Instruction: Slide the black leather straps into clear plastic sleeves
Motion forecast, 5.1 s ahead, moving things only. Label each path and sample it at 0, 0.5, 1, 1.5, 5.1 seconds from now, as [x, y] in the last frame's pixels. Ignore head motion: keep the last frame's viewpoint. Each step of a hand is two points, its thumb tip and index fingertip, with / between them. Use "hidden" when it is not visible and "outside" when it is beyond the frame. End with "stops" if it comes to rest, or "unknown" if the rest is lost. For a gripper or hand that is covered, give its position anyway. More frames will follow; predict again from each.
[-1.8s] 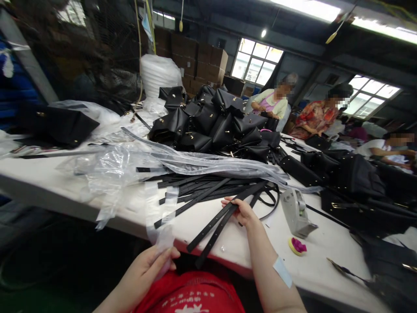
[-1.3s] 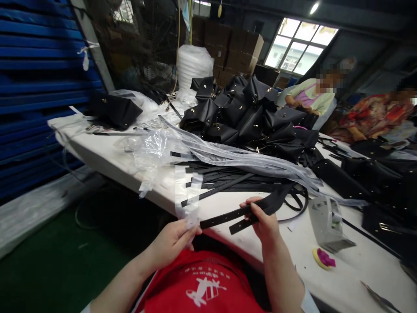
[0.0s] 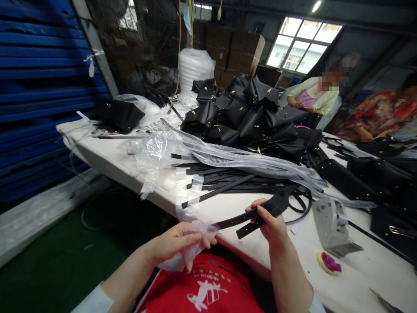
pair of black leather straps: [272, 205] [282, 205] [275, 202] [288, 215] [260, 200]
long clear plastic sleeve: [195, 243] [196, 236] [209, 234] [217, 230] hidden
left hand: [203, 236]/[208, 250] [205, 228]/[209, 242] [225, 231]/[226, 245] [232, 230]/[226, 239] unknown
right hand: [258, 206]/[255, 205] [268, 205]/[264, 203] [245, 208]/[239, 207] [297, 215]/[271, 218] [266, 187]/[247, 202]

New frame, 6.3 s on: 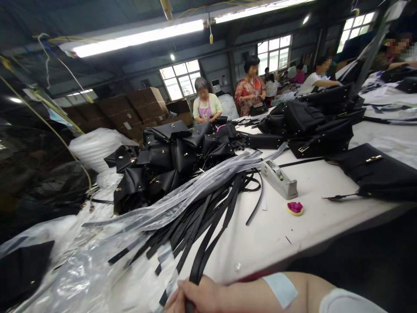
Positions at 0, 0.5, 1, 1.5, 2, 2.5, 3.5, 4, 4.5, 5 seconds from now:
pair of black leather straps: [197, 271] [201, 258] [192, 261] [153, 245] [118, 254] [125, 263] outside [214, 213] [150, 199] [149, 214]
long clear plastic sleeve: hidden hidden [187, 308] [149, 310] outside outside outside [215, 218] [150, 201] [160, 208]
right hand: [178, 274]/[176, 298] [198, 230]/[199, 254] [192, 209]/[187, 228] [129, 174]/[133, 203] [62, 155]/[79, 195] [60, 45]/[112, 60] outside/[122, 292] [238, 99]/[228, 109] [247, 126]/[238, 131] [200, 229]/[201, 226]

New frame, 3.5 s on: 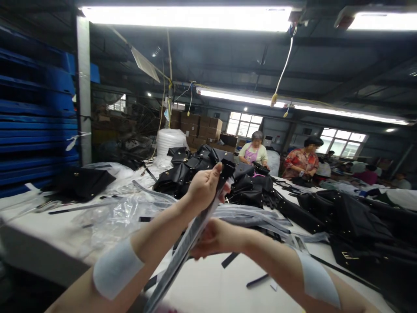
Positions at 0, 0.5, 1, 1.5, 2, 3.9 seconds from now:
pair of black leather straps: [187, 243] [237, 241] [201, 195] [195, 202] stops
long clear plastic sleeve: [186, 248] [237, 245] [201, 196] [202, 204] stops
long clear plastic sleeve: [165, 262] [165, 262] [165, 262] [165, 262] [157, 285] outside
right hand: [194, 239]/[189, 233] [300, 170]/[289, 171] [293, 191]/[282, 190] [214, 247]/[214, 245] [156, 281]/[161, 285] [159, 275]/[149, 288]

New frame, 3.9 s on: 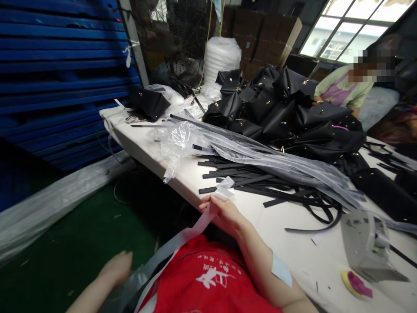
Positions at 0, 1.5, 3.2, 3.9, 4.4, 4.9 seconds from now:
long clear plastic sleeve: [182, 238] [214, 221] [252, 221] [241, 215] [244, 218] [239, 226]
left hand: [156, 244]/[150, 245] [216, 204]/[218, 203] [246, 223]/[244, 222] [234, 215]/[237, 221] [240, 226]/[242, 236] [240, 228]/[242, 240]
right hand: [212, 197]/[204, 200] [220, 216]/[221, 219] [347, 260]/[350, 257] [249, 212]/[247, 211] [246, 212]/[249, 214] [237, 213]/[242, 212]

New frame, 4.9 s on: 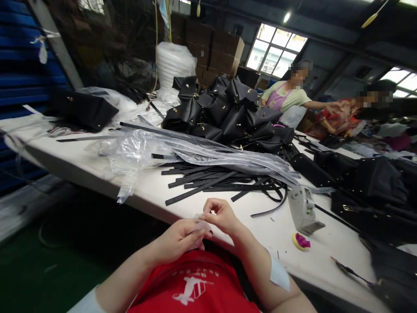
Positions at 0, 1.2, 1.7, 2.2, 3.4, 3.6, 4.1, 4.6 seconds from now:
long clear plastic sleeve: [201, 227] [183, 220] [177, 218] [171, 216] [156, 235] [154, 233] [158, 235] [181, 232]
pair of black leather straps: hidden [223, 178] [231, 190] [230, 182] [248, 187] [250, 187] [244, 189] [221, 194]
left hand: [205, 229]/[210, 240] [188, 225]/[192, 233] unknown
right hand: [202, 215]/[207, 212] [227, 170]/[226, 176] [237, 173]/[235, 176] [224, 175]/[222, 180] [248, 180]/[243, 182] [249, 180]/[244, 182] [242, 181]/[237, 183] [213, 195]/[208, 198]

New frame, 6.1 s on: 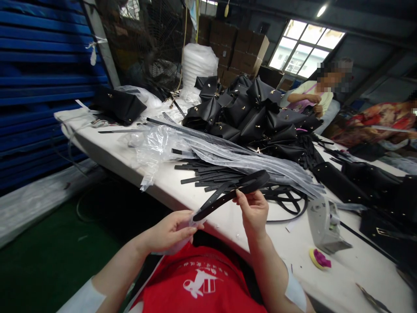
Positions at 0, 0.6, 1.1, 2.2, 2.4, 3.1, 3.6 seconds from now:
long clear plastic sleeve: [184, 232] [185, 233] [183, 241] [212, 226] [219, 226] [210, 224] [204, 222]
pair of black leather straps: [248, 184] [229, 188] [229, 197] [236, 201] [242, 204] [266, 202] [244, 202]
left hand: [198, 228]/[202, 231] [201, 218]/[202, 231] [204, 227]/[205, 208] [226, 210]/[218, 225] [229, 213]/[220, 226] unknown
right hand: [237, 193]/[240, 193] [208, 214]/[208, 213] [225, 205]/[220, 198] [240, 185]/[234, 203] [244, 188]/[243, 206] [278, 189]/[258, 205] [260, 182]/[260, 197]

